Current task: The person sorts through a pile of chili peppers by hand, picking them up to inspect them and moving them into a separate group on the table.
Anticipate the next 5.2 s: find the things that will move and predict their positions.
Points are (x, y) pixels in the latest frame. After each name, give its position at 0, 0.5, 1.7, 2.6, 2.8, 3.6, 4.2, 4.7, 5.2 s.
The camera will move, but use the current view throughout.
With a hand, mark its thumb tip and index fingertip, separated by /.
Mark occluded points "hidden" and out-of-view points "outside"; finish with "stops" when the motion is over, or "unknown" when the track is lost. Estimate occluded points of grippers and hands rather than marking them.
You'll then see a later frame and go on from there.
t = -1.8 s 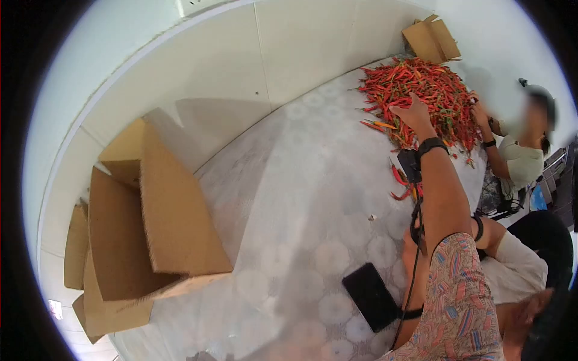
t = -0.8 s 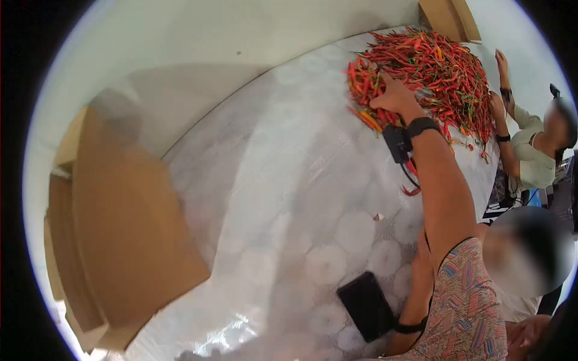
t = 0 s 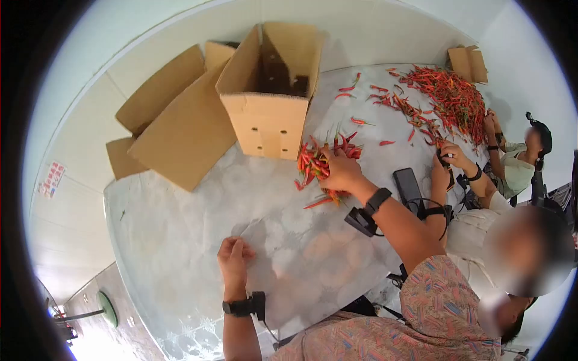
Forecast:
small heap of chili peppers: (323, 166) (273, 237) (281, 237) stops
bunch of red chili peppers: hidden hidden hidden hidden hidden (318, 275) (317, 254) (305, 251) (308, 247)
slender red chili pepper: hidden hidden hidden hidden hidden (288, 268) (264, 262) (257, 261) (255, 269)
left hand: (238, 241)/(241, 241) (239, 244)/(243, 240) (253, 261)/(254, 254) (280, 263)/(278, 255) (291, 271)/(288, 261) (286, 275)/(288, 264) (264, 264)/(262, 247) (255, 260)/(251, 247) (266, 273)/(267, 268)
right hand: (324, 185)/(327, 150) (281, 242)/(272, 215) (337, 307)/(333, 291) (302, 244)/(292, 234) (303, 241)/(291, 229) (321, 273)/(314, 271) (313, 251)/(308, 248) (297, 262)/(295, 250) (303, 253)/(304, 246)

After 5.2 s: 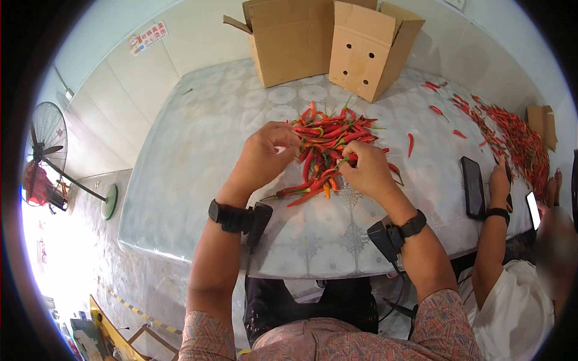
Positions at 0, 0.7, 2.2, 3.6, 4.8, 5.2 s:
bunch of red chili peppers: (351, 160) (344, 139) (353, 141) (359, 134) (372, 131) (359, 142)
left hand: (293, 147)/(298, 142) (289, 195)/(287, 190) (321, 125)/(330, 125) (340, 140)/(338, 143) (326, 163)/(327, 148) (324, 168)/(320, 162)
right hand: (344, 164)/(348, 157) (329, 141)/(332, 136) (350, 136)/(347, 139) (348, 135)/(347, 138) (366, 132)/(362, 132) (352, 153)/(352, 153)

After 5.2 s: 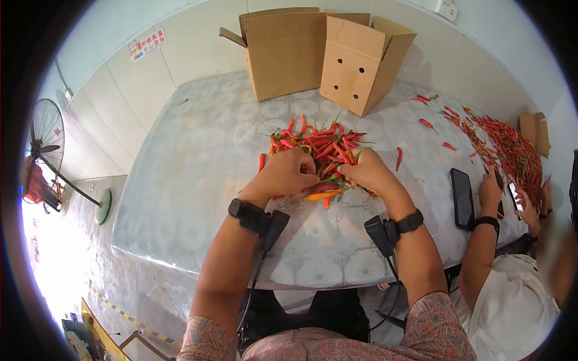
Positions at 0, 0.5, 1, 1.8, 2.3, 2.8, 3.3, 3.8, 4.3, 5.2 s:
small heap of chili peppers: (322, 155) (322, 155) (322, 155) (322, 155) (322, 155) (322, 155) (322, 155) (331, 163) (316, 181) (316, 181)
bunch of red chili peppers: (347, 156) (351, 147) (360, 140) (349, 168) (367, 138) (370, 139) (355, 144) (373, 144) (357, 152) (347, 144)
left hand: (312, 181)/(309, 176) (317, 149)/(323, 144) (308, 147)/(309, 143) (321, 172)/(323, 164) (320, 177)/(320, 173) (314, 147)/(315, 154) (327, 156)/(325, 158) (319, 135)/(320, 127) (305, 175)/(308, 163) (309, 138)/(317, 129)
right hand: (340, 166)/(340, 166) (340, 152)/(337, 163) (347, 144)/(343, 144) (361, 177)/(351, 167) (356, 141)/(352, 141) (358, 135)/(359, 137) (338, 149)/(336, 147) (368, 135)/(364, 138) (353, 141)/(346, 146) (334, 155)/(330, 153)

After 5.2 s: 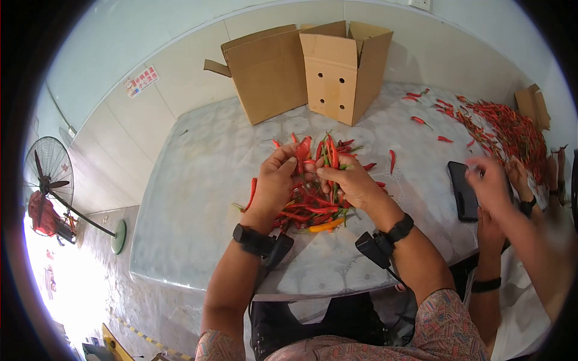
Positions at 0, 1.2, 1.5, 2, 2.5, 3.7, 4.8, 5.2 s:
small heap of chili peppers: (307, 199) (307, 199) (307, 199) (307, 199) (322, 201) (319, 217) stops
bunch of red chili peppers: (331, 158) (346, 155) (343, 155) (362, 148) (364, 148) (324, 169) (372, 160) (376, 161)
left hand: (295, 157)/(302, 147) (296, 164)/(294, 161) (316, 162)/(315, 159) (333, 143)/(335, 128) (324, 185)/(323, 175) (303, 165)/(300, 151) (313, 198)/(317, 194) (311, 181)/(313, 176)
right hand: (320, 170)/(317, 169) (333, 156)/(333, 157) (329, 159)/(328, 162) (353, 141)/(352, 145) (358, 140)/(357, 146) (311, 176)/(314, 176) (378, 140)/(373, 144) (379, 142)/(377, 144)

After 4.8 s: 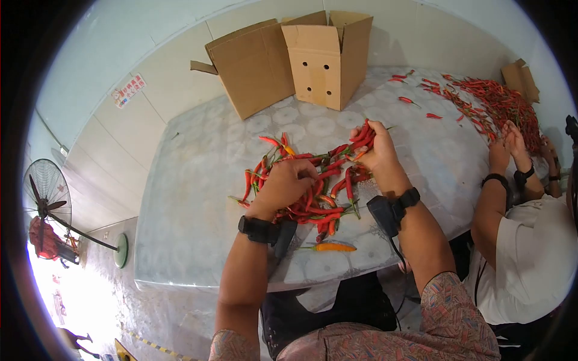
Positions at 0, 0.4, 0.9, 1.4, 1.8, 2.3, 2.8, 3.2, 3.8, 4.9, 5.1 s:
small heap of chili peppers: (312, 193) (312, 193) (312, 193) (312, 193) (312, 193) (312, 193) (312, 193) (312, 193) (258, 178) (229, 186) (229, 186)
bunch of red chili peppers: (363, 140) (368, 141) (353, 133) (338, 143) (349, 135) (361, 130) (361, 128) (347, 138) (386, 127) (363, 133) (351, 139)
red chili with long green stem: hidden hidden hidden hidden hidden (353, 196) (353, 196) (353, 196) (353, 196) (310, 156) (290, 157)
left hand: (309, 182)/(312, 177) (306, 165)/(307, 159) (327, 179)/(333, 175) (293, 161)/(295, 159) (294, 153)/(296, 150) (331, 202)/(343, 197) (310, 160)/(306, 159) (336, 172)/(330, 163) (282, 205)/(288, 190) (307, 153)/(312, 154) (289, 151)/(294, 149)
right hand: (367, 120)/(362, 124) (368, 122)/(367, 124) (341, 133)/(344, 134) (321, 145)/(325, 150) (335, 129)/(336, 136) (355, 117)/(354, 124) (350, 120)/(350, 126) (333, 135)/(337, 143) (381, 111)/(382, 121) (357, 141)/(361, 140) (349, 147)/(354, 140)

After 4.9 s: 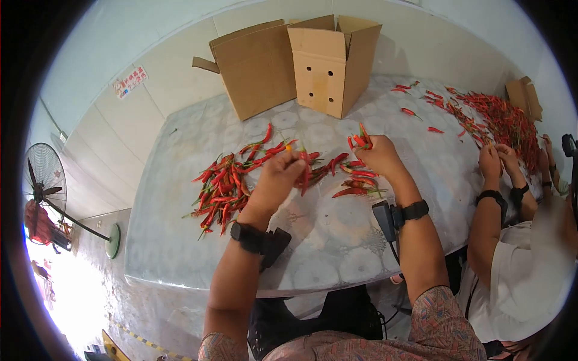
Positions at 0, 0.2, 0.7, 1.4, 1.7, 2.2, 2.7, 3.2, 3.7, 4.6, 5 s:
bunch of red chili peppers: (362, 143) (349, 150) (354, 158) (350, 159) (354, 163) (345, 177) (346, 154) (353, 146) (354, 146) (348, 149) (347, 150)
red chili with long green stem: (305, 168) (286, 167) (283, 169) (286, 171) (286, 172) (287, 171) (288, 170) hidden hidden hidden hidden
left hand: (304, 163)/(309, 163) (285, 158)/(291, 156) (290, 161)/(295, 162) (292, 159)/(293, 164) (290, 161)/(291, 163) (292, 161)/(292, 162) (288, 159)/(295, 160) (292, 159)/(297, 158) (294, 171)/(296, 159) (289, 161)/(292, 154) (295, 165)/(294, 161)
right hand: (355, 152)/(359, 151) (347, 157)/(353, 151) (357, 167)/(360, 160) (337, 157)/(334, 155) (347, 175)/(349, 169) (348, 184)/(353, 175) (337, 168)/(337, 159) (341, 154)/(342, 150) (342, 153)/(344, 150) (335, 156)/(336, 154) (334, 156)/(336, 155)

